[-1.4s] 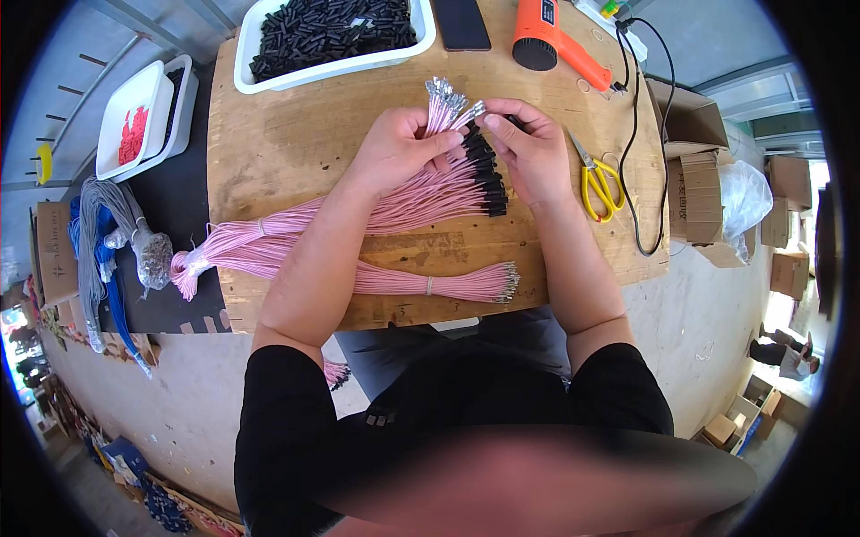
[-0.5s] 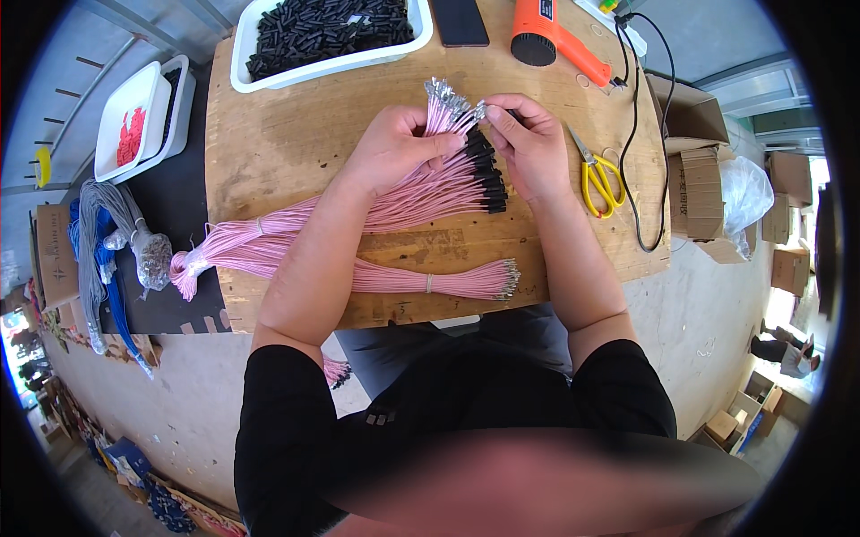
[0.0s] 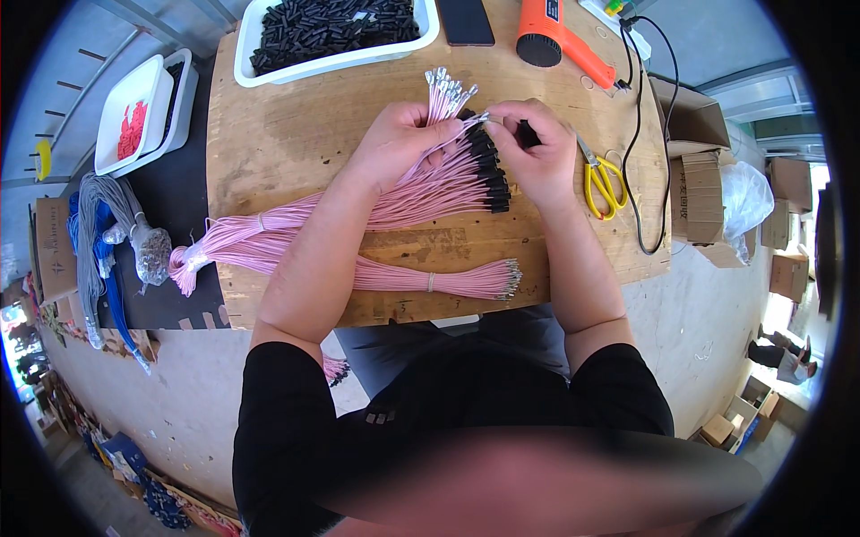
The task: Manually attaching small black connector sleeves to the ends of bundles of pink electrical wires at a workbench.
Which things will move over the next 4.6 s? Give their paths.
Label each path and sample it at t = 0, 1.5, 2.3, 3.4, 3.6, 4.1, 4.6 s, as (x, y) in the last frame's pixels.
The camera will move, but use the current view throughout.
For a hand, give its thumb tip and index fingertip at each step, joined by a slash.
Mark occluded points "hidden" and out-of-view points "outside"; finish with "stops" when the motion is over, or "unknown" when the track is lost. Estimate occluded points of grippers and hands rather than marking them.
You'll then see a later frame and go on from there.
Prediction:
handful of black connector sleeves: (527, 134) (528, 131) (550, 131) (518, 119) (517, 120) (521, 121) (524, 122)
right hand: (494, 127)/(495, 113) (521, 109)/(508, 94) (537, 106)/(524, 98) (498, 121)/(496, 108) stops

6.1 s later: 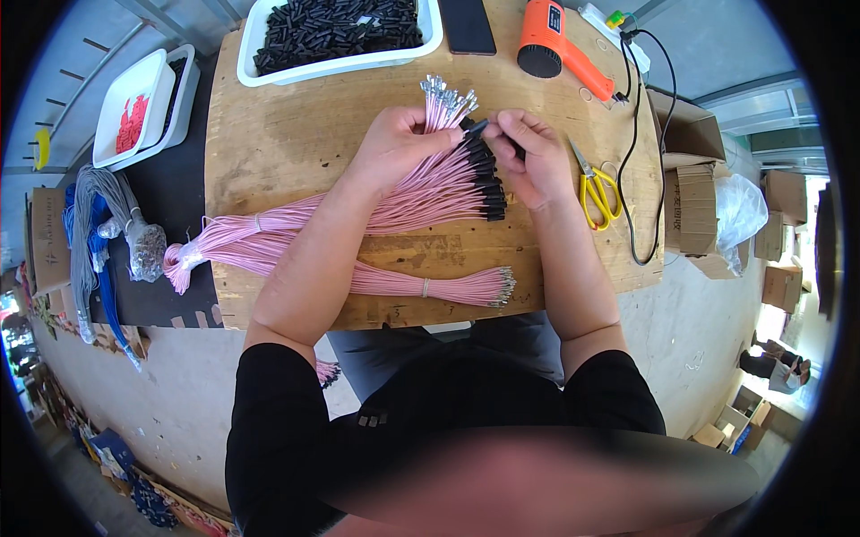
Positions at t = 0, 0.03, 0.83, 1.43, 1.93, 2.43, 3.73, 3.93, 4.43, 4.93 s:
handful of black connector sleeves: (516, 146) (519, 145) (522, 129) (520, 137) (522, 137) (522, 134) (512, 136) (522, 143) (524, 143) (515, 128)
right hand: (508, 116)/(498, 116) (512, 113)/(502, 113) (497, 124)/(493, 109) (492, 128)/(488, 109) (489, 128)/(491, 120) (490, 128)/(490, 115) (485, 130)/(484, 128) (521, 111)/(505, 110) (517, 115)/(504, 108) (493, 127)/(489, 117)

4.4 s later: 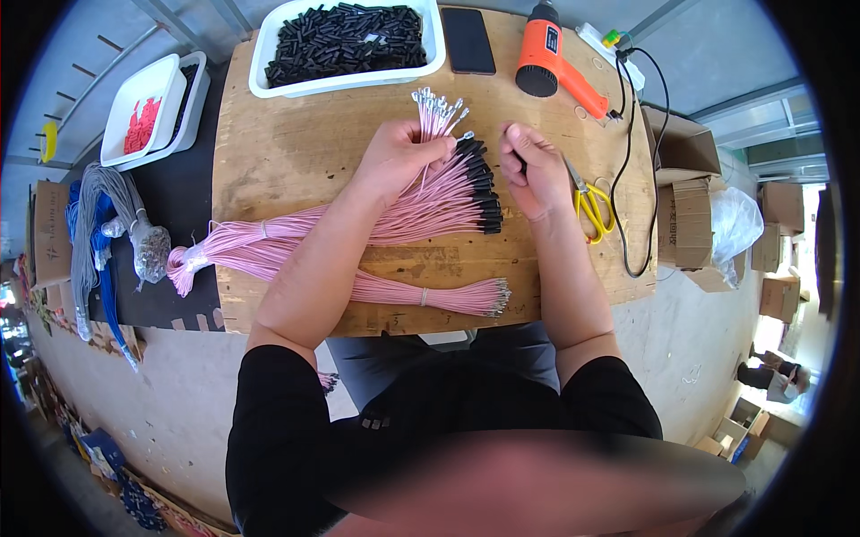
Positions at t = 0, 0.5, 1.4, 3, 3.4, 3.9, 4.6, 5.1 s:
left hand: (451, 143)/(450, 144) (452, 144)/(451, 147) (458, 155)/(454, 157) (457, 156)/(453, 161) (458, 153)/(456, 157) (459, 153)/(456, 158) (457, 153)/(454, 154) (454, 149)/(454, 148)
right hand: (515, 133)/(502, 127) (491, 145)/(488, 134) (493, 145)/(489, 134) (501, 140)/(493, 145) (504, 138)/(495, 141) (495, 139)/(489, 134) (512, 136)/(501, 142) (526, 131)/(515, 118)

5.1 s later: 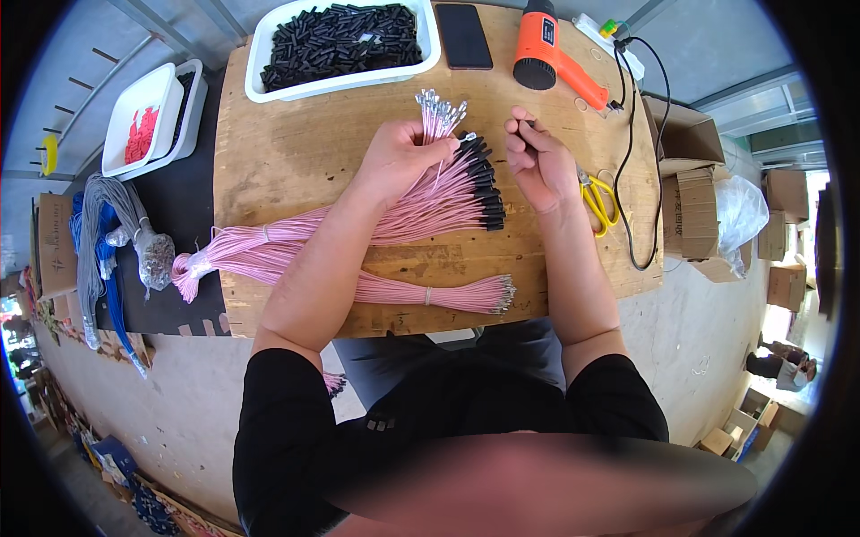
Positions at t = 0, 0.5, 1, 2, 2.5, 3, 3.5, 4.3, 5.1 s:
handful of black connector sleeves: (527, 140) (512, 159) (512, 143) (516, 145) (514, 159) (507, 163) (512, 153) (518, 137) (515, 146)
left hand: (453, 146)/(452, 145) (453, 145)/(452, 149) (454, 145)/(452, 147) (457, 154)/(454, 152) (456, 152)/(454, 151) (457, 153)/(455, 156) (465, 158)/(463, 155) (457, 149)/(454, 152) (454, 147)/(452, 144)
right hand: (525, 125)/(514, 113) (502, 133)/(487, 128) (492, 142)/(487, 133) (490, 141)/(485, 135) (510, 127)/(492, 132) (500, 133)/(485, 139) (505, 132)/(499, 129) (520, 130)/(513, 121) (518, 124)/(502, 121)

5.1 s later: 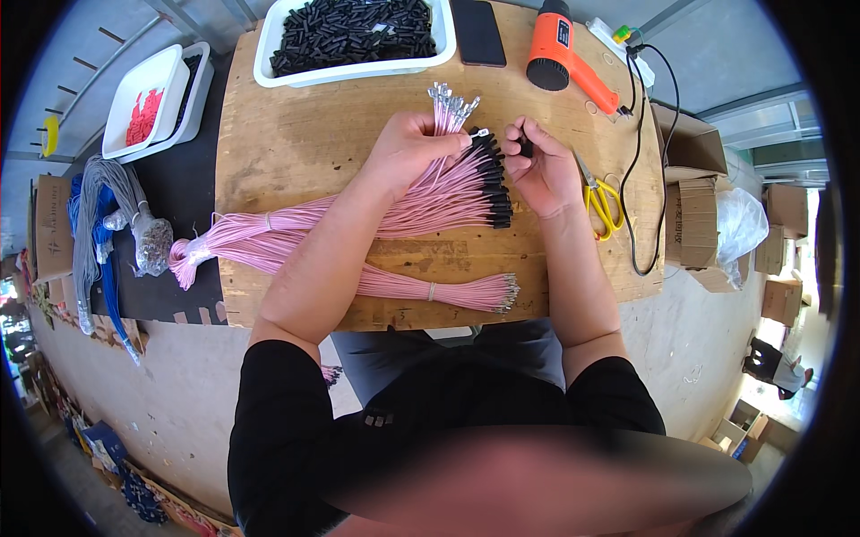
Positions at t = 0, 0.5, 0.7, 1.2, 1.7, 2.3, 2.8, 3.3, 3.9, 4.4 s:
handful of black connector sleeves: (525, 145) (523, 139) (523, 141) (529, 142) (534, 141) (521, 163) (520, 165) hidden hidden (541, 131)
right hand: (530, 123)/(514, 119) (506, 141)/(502, 127) (502, 141)/(497, 128) (507, 136)/(500, 126) (512, 134)/(506, 128) (516, 131)/(500, 135) (513, 134)/(497, 137) (526, 126)/(518, 123) (499, 142)/(497, 141) (541, 123)/(535, 113)

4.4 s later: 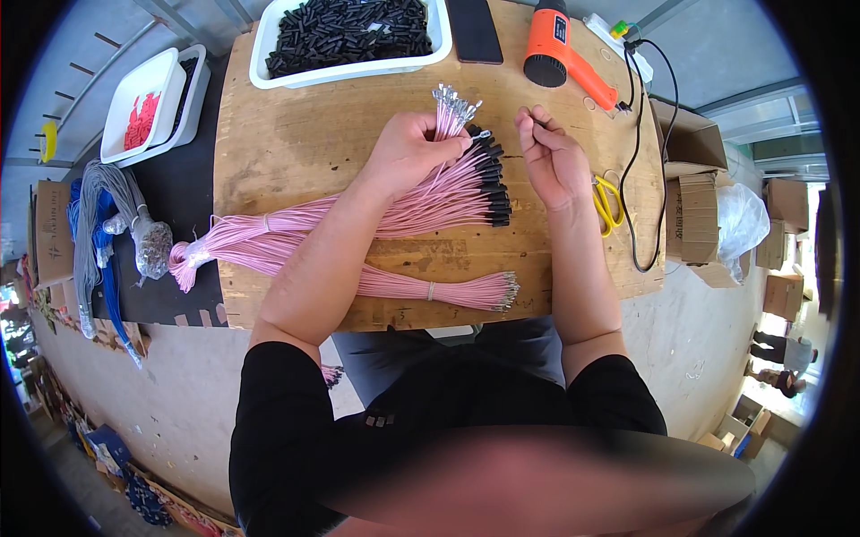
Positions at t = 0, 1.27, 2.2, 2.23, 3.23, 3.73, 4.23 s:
handful of black connector sleeves: (540, 128) (523, 138) (529, 139) (529, 139) (521, 158) (516, 160) (531, 150)
right hand: (540, 120)/(534, 110) (508, 139)/(503, 127) (503, 138)/(501, 126) (504, 138)/(501, 126) (516, 128)/(503, 132) (510, 131)/(501, 139) (524, 124)/(513, 125)

